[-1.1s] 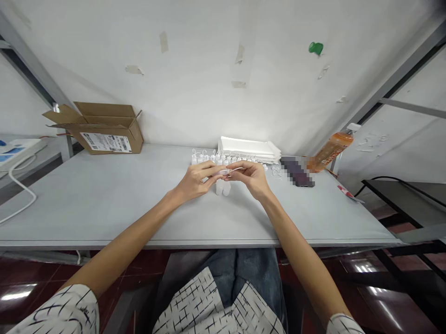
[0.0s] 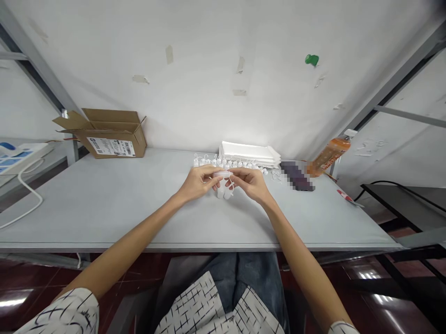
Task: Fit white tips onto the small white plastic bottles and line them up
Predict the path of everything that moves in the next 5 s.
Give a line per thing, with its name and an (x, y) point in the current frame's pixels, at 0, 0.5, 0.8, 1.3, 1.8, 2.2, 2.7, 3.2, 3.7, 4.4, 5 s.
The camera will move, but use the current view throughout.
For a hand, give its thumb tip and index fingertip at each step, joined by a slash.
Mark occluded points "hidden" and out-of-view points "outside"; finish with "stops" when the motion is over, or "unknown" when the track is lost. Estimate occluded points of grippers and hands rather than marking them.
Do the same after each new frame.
small white plastic bottle: (222, 174) (224, 176) (223, 175) (223, 175) (222, 175) (223, 178) (214, 167) (208, 162) (207, 163) (215, 172) (218, 174)
small white bottle tip: hidden hidden hidden hidden hidden hidden hidden hidden (266, 170) (224, 167) (224, 171)
left hand: (225, 178)/(228, 172) (224, 178)/(230, 173) (221, 178)/(232, 173) (219, 179)/(232, 176) (225, 179)/(228, 173) (224, 180)/(231, 175) (217, 169)/(216, 165) (210, 164)/(212, 157) (209, 165)/(212, 161) (221, 175)/(222, 172) (221, 176)/(223, 173)
right hand: (229, 177)/(226, 173) (230, 175)/(228, 174) (231, 175)/(230, 175) (232, 176)/(232, 175) (230, 176)/(228, 174) (230, 178)/(229, 176) (266, 160)/(262, 162) (273, 171)/(272, 168) (270, 172)/(267, 172) (228, 165)/(230, 169) (225, 175)/(224, 170)

